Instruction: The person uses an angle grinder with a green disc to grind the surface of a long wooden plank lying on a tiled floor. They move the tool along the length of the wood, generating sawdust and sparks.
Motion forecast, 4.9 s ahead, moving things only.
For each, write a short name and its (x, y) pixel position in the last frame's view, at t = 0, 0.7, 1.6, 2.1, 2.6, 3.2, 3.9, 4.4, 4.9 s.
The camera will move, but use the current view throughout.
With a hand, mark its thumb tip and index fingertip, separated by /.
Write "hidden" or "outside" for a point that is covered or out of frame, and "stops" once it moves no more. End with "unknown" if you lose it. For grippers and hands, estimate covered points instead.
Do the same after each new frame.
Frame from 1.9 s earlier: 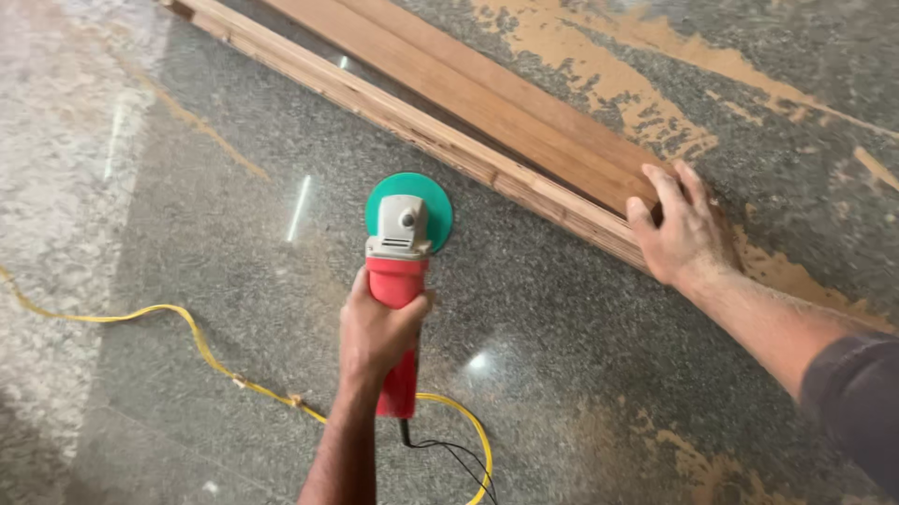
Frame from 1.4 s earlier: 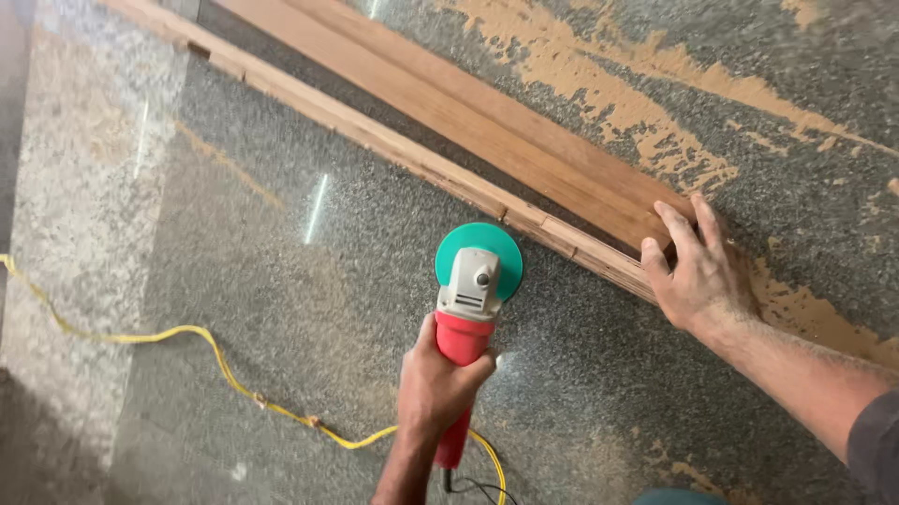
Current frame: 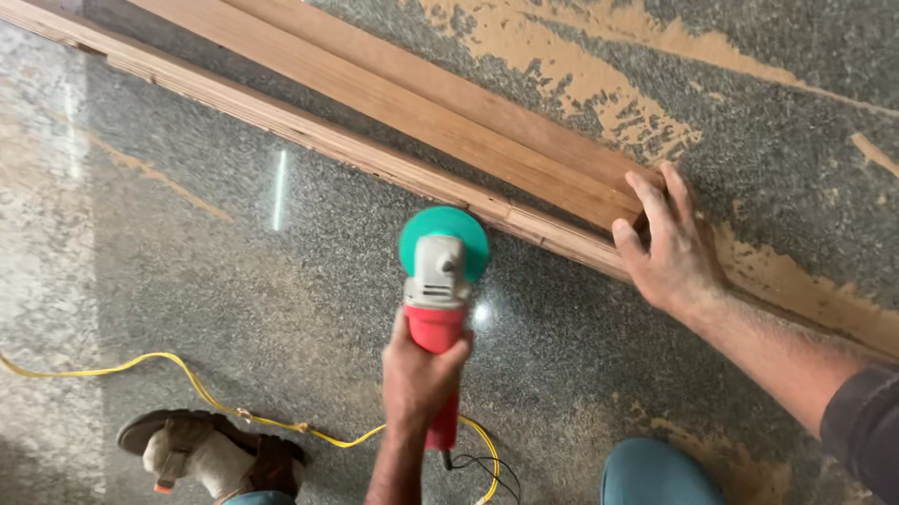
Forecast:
red angle grinder with green disc: (435, 323) (417, 335) (404, 338) (416, 313) (460, 328) (401, 289) (490, 330) (346, 264) (284, 238)
left hand: (469, 338)/(438, 313) (444, 349)/(422, 318) (423, 360)/(401, 332) (440, 329)/(417, 307) (481, 343)/(454, 314) (426, 304)/(407, 284) (504, 351)/(479, 322) (373, 284)/(354, 264) (310, 258)/(294, 241)
right hand: (627, 225)/(642, 176) (646, 227)/(655, 185) (640, 199)/(653, 175) (657, 178)/(660, 160) (654, 182)/(661, 159) (658, 177)/(667, 155) (664, 179)/(669, 159) stops

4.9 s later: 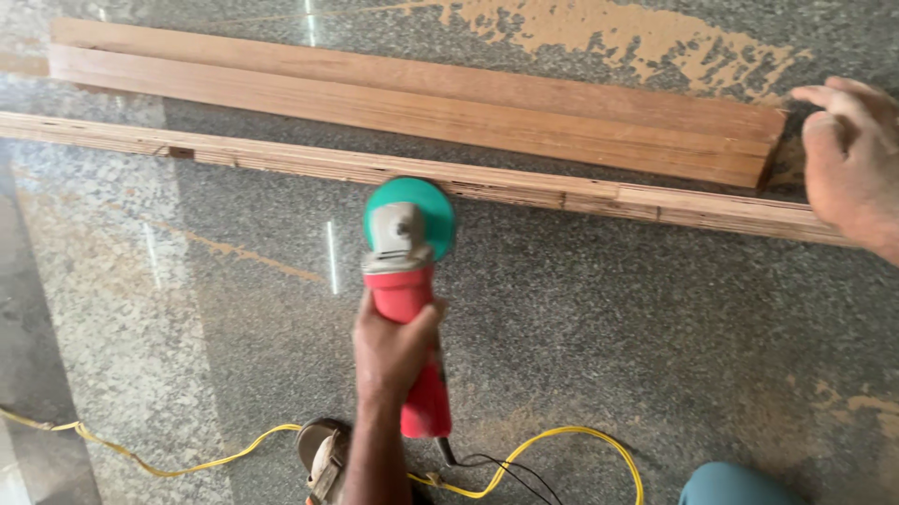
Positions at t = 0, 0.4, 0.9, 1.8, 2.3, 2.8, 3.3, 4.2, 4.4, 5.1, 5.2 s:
red angle grinder with green disc: (400, 292) (320, 275) (343, 282) (359, 284) (368, 285) (382, 286) (418, 296) (392, 283) (398, 283) (478, 305) (458, 301)
left hand: (432, 307)/(408, 293) (361, 286)/(339, 277) (380, 297)/(359, 284) (397, 297)/(376, 286) (406, 299)/(384, 286) (415, 301)/(393, 287) (454, 313)/(429, 295) (431, 299)/(406, 288) (434, 295)/(408, 286) (515, 321)/(483, 300) (499, 318)/(469, 300)
right hand: (828, 120)/(810, 101) (832, 114)/(817, 108) (818, 115)/(808, 115) (823, 120)/(808, 118) (812, 121)/(803, 108) (823, 135)/(816, 133) (827, 129)/(820, 116) (824, 135)/(815, 115) stops

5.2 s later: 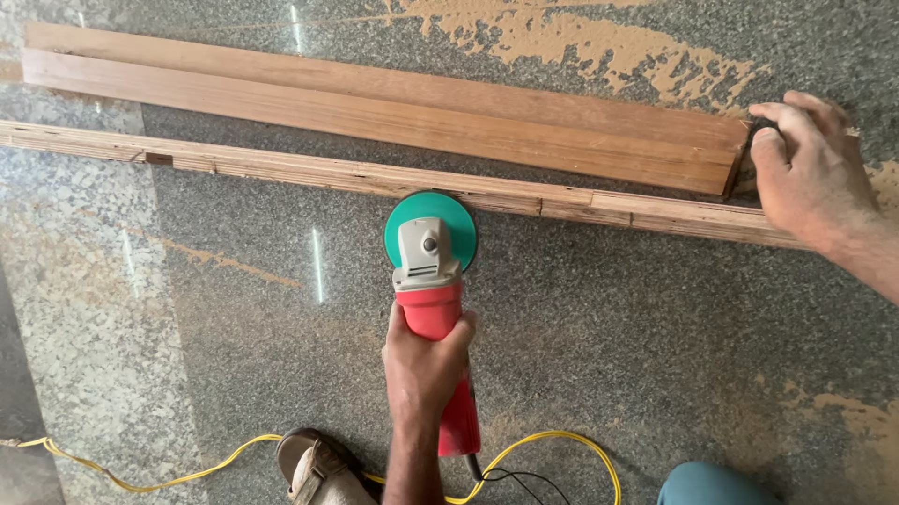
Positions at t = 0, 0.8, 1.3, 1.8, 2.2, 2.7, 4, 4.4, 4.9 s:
red angle grinder with green disc: (431, 307) (340, 310) (246, 295) (196, 289) (202, 299) (216, 306) (168, 299) (213, 300) (203, 298)
left hand: (472, 323)/(443, 305) (372, 321)/(349, 302) (268, 313)/(250, 289) (220, 301)/(209, 283) (217, 311)/(205, 289) (232, 325)/(221, 300) (205, 313)/(192, 299) (240, 319)/(227, 297) (236, 317)/(224, 302)
right hand: (772, 136)/(768, 117) (741, 115)/(731, 95) (523, 121)/(535, 96) (596, 133)/(595, 116) (587, 128)/(590, 105) (579, 131)/(584, 102) (564, 130)/(585, 99) (560, 131)/(582, 96) (552, 130)/(574, 97)

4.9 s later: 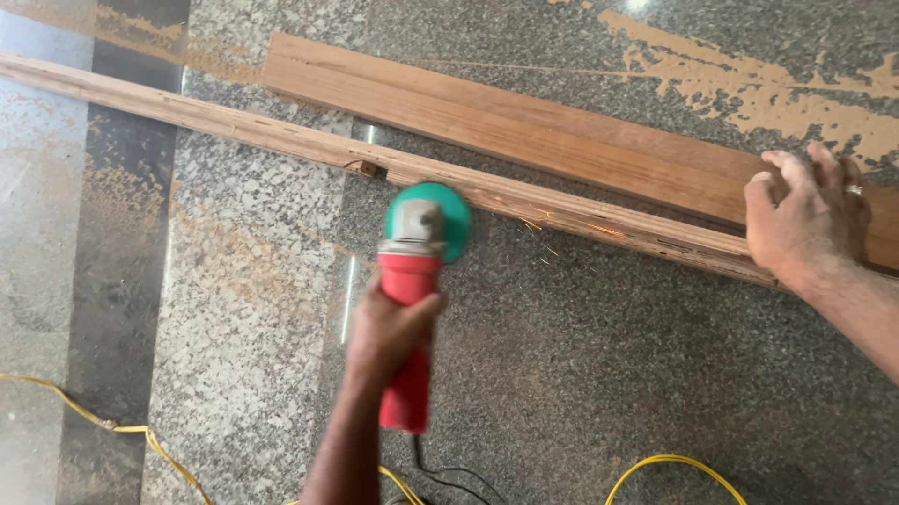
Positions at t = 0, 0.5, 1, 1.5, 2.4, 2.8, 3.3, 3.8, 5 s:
red angle grinder with green disc: (409, 281) (439, 292) (493, 306) (432, 285) (489, 303) (495, 310) (511, 309) (577, 331) (510, 314)
left hand: (440, 304)/(420, 289) (465, 309)/(439, 288) (509, 328)/(484, 302) (461, 305)/(437, 291) (515, 327)/(488, 307) (533, 328)/(505, 310) (546, 328)/(518, 311) (606, 355)/(567, 330) (549, 333)/(516, 315)
right hand: (761, 185)/(780, 160) (757, 181)/(774, 155) (758, 182)/(779, 150) (756, 184)/(782, 148) (746, 180)/(764, 148) (741, 182)/(763, 148) (740, 181)/(762, 148) (743, 179)/(760, 148) (844, 288)/(805, 279)

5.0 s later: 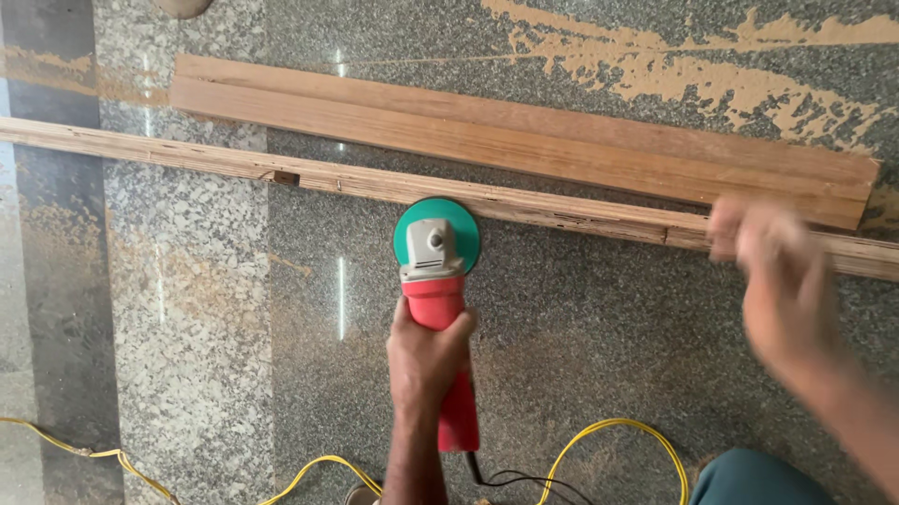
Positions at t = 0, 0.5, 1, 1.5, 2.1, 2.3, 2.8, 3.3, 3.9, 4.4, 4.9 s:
red angle grinder with green disc: (435, 303) (544, 319) (496, 323) (489, 311) (525, 339) (437, 339) (233, 306) (182, 300) (174, 300) (279, 290) (217, 288)
left hand: (473, 317)/(444, 303) (561, 340)/(521, 322) (523, 339)/(489, 323) (523, 327)/(490, 313) (551, 352)/(514, 333) (472, 351)/(443, 333) (243, 332)/(211, 305) (188, 326)/(158, 295) (199, 318)/(160, 295) (300, 297)/(291, 280) (236, 294)/(234, 276)
right hand: (742, 238)/(714, 233) (505, 453)/(501, 407) (481, 460)/(477, 413) (486, 449)/(482, 407) (506, 470)/(511, 394) (449, 473)/(452, 384) (483, 329)/(507, 229) (503, 332)/(520, 235) (522, 346)/(535, 261) (410, 360)/(408, 356) (396, 344)/(441, 320)

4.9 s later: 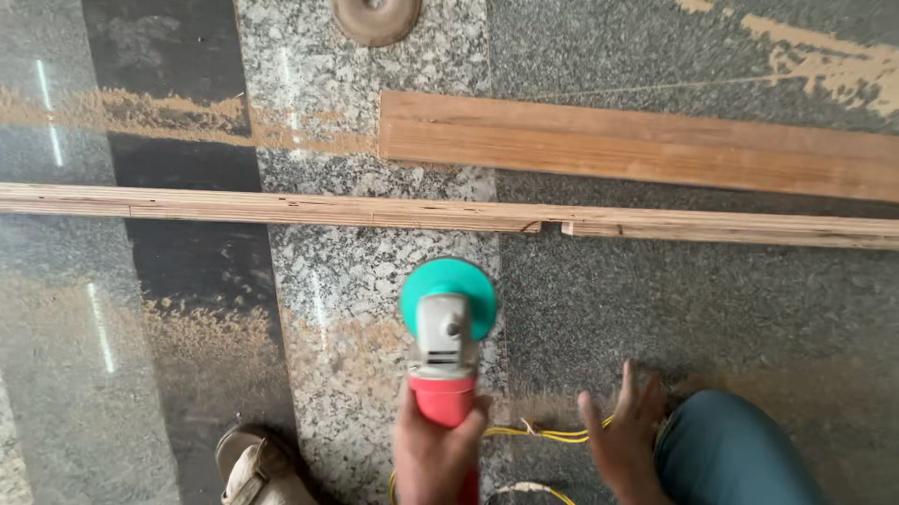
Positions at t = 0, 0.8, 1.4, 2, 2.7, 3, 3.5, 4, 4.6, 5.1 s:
red angle grinder with green disc: (444, 396) (474, 382) (544, 337) (468, 326) (502, 323) (504, 323) (558, 327) (503, 325) (493, 319) (467, 320)
left hand: (485, 402)/(451, 375) (505, 398)/(472, 369) (576, 345)/(533, 334) (506, 327)/(466, 320) (543, 326)/(499, 326) (545, 324)/(500, 324) (589, 338)/(540, 327) (545, 330)/(501, 325) (524, 330)/(483, 322) (501, 330)/(463, 323)
right hand: (585, 400)/(628, 367) (536, 423)/(512, 416) (572, 359)/(520, 354) (510, 358)/(460, 354) (540, 359)/(486, 354) (542, 358)/(493, 353) (584, 369)/(530, 364) (547, 362)/(495, 359) (528, 360)/(479, 360) (502, 355)/(454, 361)

